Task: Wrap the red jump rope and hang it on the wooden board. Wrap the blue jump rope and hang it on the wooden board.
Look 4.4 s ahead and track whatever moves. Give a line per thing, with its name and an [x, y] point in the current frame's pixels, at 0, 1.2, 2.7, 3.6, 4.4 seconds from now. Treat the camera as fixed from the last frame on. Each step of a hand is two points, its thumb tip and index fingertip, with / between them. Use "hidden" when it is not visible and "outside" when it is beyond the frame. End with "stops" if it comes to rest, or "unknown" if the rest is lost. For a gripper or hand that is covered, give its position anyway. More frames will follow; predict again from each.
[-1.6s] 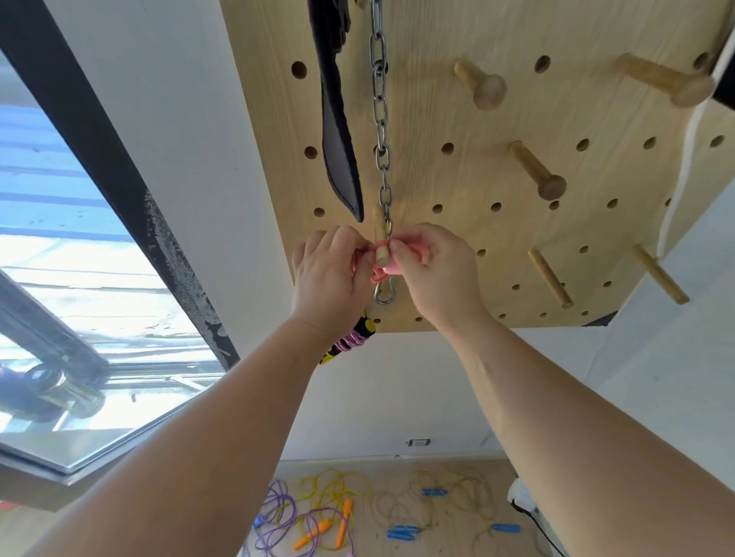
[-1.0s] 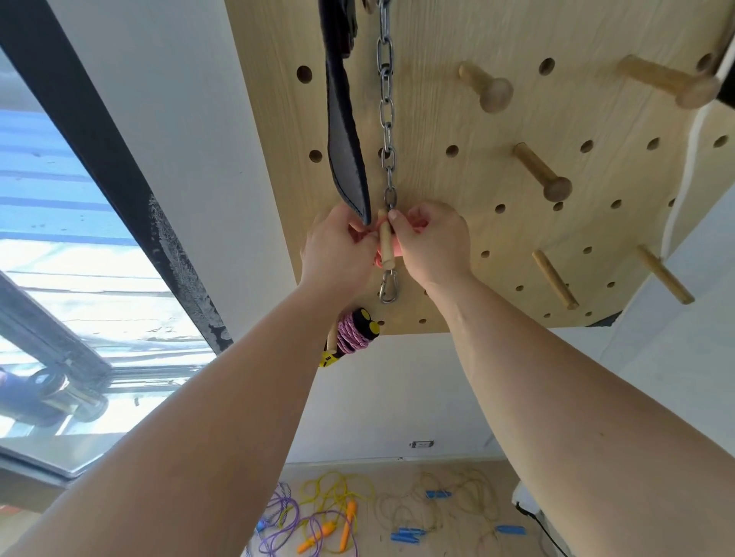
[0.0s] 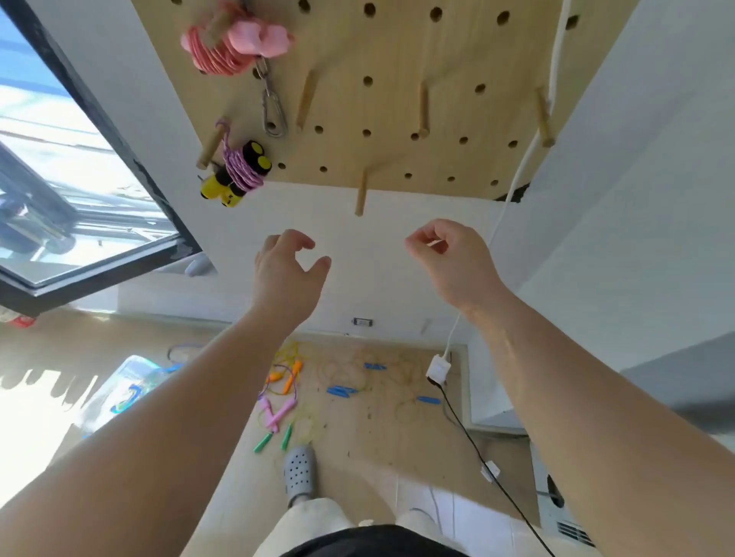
jump rope with blue handles and yellowish cord: [402, 380] [402, 380] [407, 397] [544, 492] outside
left hand: [326, 257]/[315, 246] [382, 391]/[380, 378] [378, 391]/[384, 392] [382, 426]/[385, 435] outside/[458, 506]
right hand: [408, 240]/[409, 248] [404, 402]/[414, 398] [428, 402]/[426, 402] [562, 425]/[542, 431] [491, 501]/[468, 474]

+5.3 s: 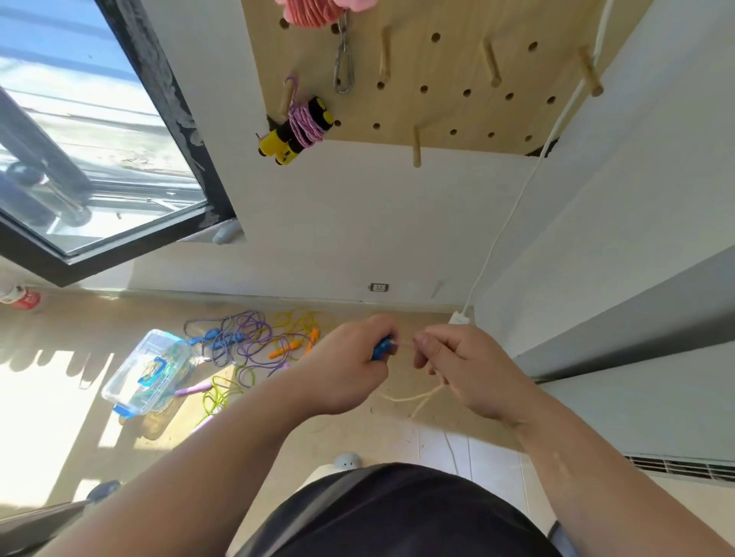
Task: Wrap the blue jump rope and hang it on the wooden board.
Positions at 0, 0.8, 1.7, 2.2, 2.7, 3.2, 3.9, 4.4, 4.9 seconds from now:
jump rope with blue handles and yellowish cord: [387, 350] [354, 326] [382, 313] [401, 343] [408, 338] [400, 319] [406, 356] [395, 371] [389, 301]
left hand: [376, 356]/[389, 349] [393, 281]/[369, 314] [375, 260]/[392, 288] [398, 353]/[412, 327] [424, 361]/[405, 333] [412, 334]/[388, 321] [410, 377]/[395, 350] [393, 392]/[385, 364] [402, 314]/[380, 306]
right hand: [414, 331]/[417, 367] [404, 316]/[403, 349] [400, 314]/[385, 318] [412, 331]/[401, 339] [427, 319]/[423, 322] [439, 327]/[449, 350] [435, 336]/[442, 353] [422, 330]/[443, 337] [423, 306]/[408, 312]

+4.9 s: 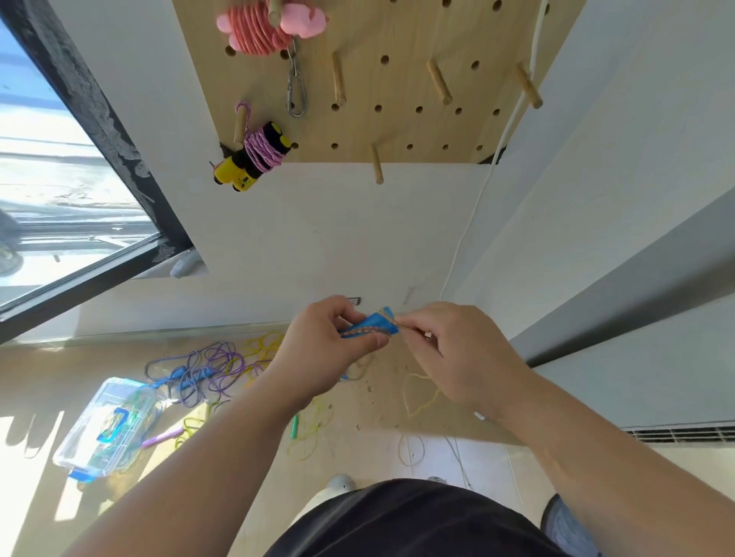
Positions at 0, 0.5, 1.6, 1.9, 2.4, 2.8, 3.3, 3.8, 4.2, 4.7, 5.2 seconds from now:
jump rope with blue handles and yellowish cord: [372, 326] [380, 293] [524, 357] [543, 331] [574, 317] [588, 394] [568, 352] [585, 320] [575, 315] [614, 337] [572, 361]
left hand: [385, 338]/[363, 332] [375, 298]/[352, 310] [530, 370]/[510, 363] [547, 341]/[522, 344] [604, 311]/[563, 318] [613, 413]/[583, 392] [564, 360]/[541, 359] [570, 327]/[553, 337] [585, 317]/[557, 327] [630, 337]/[625, 350] [576, 376]/[562, 366]
right hand: [407, 328]/[392, 336] [448, 320]/[424, 341] [548, 337]/[528, 348] [582, 351]/[593, 362] [590, 341]/[603, 363] [571, 358]/[583, 373] [592, 352]/[585, 351] [620, 335]/[630, 353] [608, 334]/[610, 350] [607, 343]/[623, 365] [577, 334]/[568, 349]

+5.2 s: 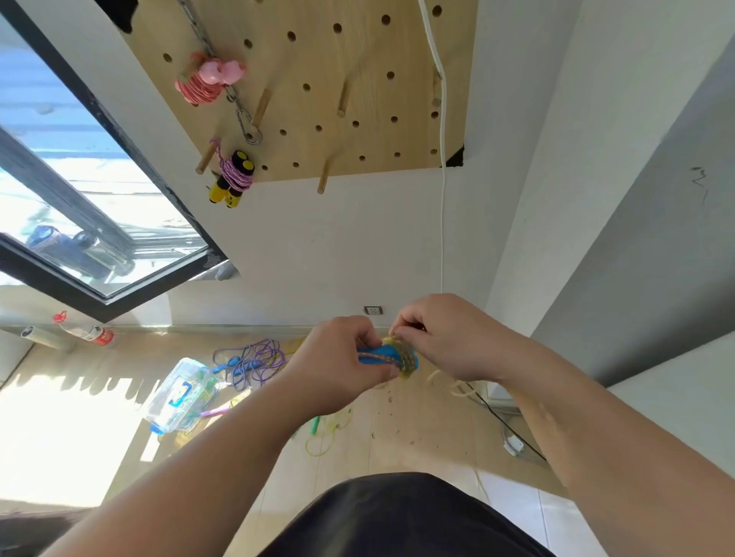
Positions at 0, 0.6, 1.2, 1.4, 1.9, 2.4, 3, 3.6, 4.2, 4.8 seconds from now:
jump rope with blue handles and yellowish cord: [390, 355] [395, 315] [384, 296] [390, 303] [415, 398] [379, 350] [393, 335] [385, 300] [397, 296] [400, 395]
left hand: [396, 371]/[374, 358] [392, 340]/[377, 335] [359, 289]/[368, 291] [365, 291]/[358, 305] [394, 379]/[378, 383] [383, 344]/[365, 353] [386, 357]/[379, 352] [382, 316]/[365, 322] [365, 284]/[370, 304] [392, 374]/[378, 381]
right hand: [396, 327]/[394, 343] [414, 329]/[424, 336] [407, 333]/[398, 313] [412, 335]/[412, 339] [422, 368]/[423, 381] [400, 331]/[409, 357] [434, 313]/[417, 312] [409, 316]/[400, 302] [416, 320]/[402, 346] [398, 361]/[397, 378]

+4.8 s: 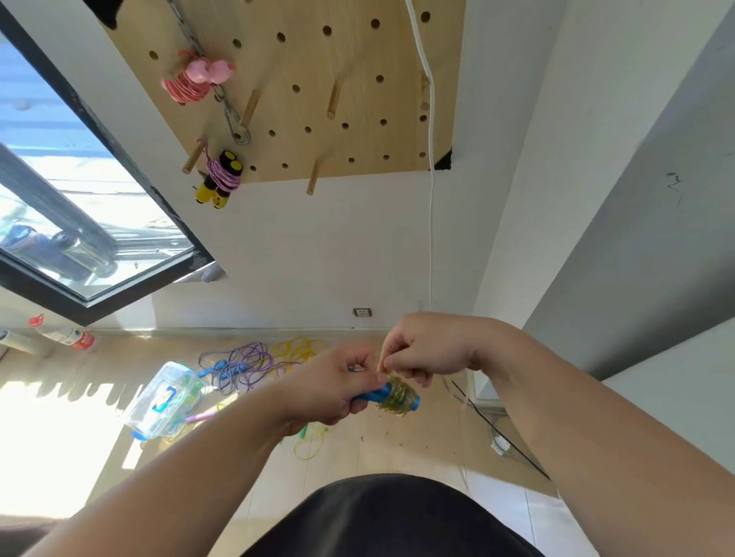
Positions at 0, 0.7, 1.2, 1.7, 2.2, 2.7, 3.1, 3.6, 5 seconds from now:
jump rope with blue handles and yellowish cord: [390, 395] [374, 307] [389, 324] [399, 409] [386, 356] [404, 311] [413, 308] [407, 301] [394, 286]
left hand: [382, 374]/[368, 381] [349, 295]/[351, 311] [364, 312]/[356, 329] [393, 388]/[372, 398] [372, 335]/[363, 352] [379, 303]/[391, 318] [390, 294]/[411, 323] [409, 321]/[402, 305] [377, 302]/[378, 312]
right hand: [388, 361]/[387, 378] [388, 335]/[385, 337] [401, 352]/[394, 339] [387, 371]/[391, 367] [391, 330]/[381, 343] [407, 348]/[399, 321] [408, 346]/[427, 291] [402, 325]/[398, 320] [398, 313]/[389, 296]

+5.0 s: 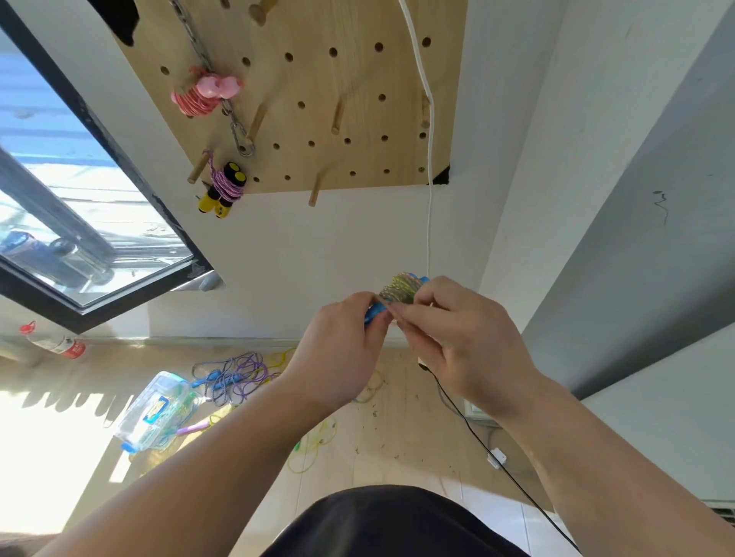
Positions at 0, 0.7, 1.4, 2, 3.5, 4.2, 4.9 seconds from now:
jump rope with blue handles and yellowish cord: [397, 294] [398, 319] [364, 332] [357, 361] [364, 360] [364, 340] [365, 341]
left hand: [381, 309]/[381, 319] [389, 305]/[404, 323] [355, 298]/[385, 318] [374, 316]/[387, 360] [366, 344]/[383, 348] [358, 311]/[351, 322] [355, 317]/[354, 323]
right hand: [402, 320]/[393, 303] [399, 343]/[428, 340] [360, 335]/[381, 336] [401, 325]/[403, 325] [377, 317]/[381, 320] [373, 314]/[371, 307] [379, 311]/[386, 319]

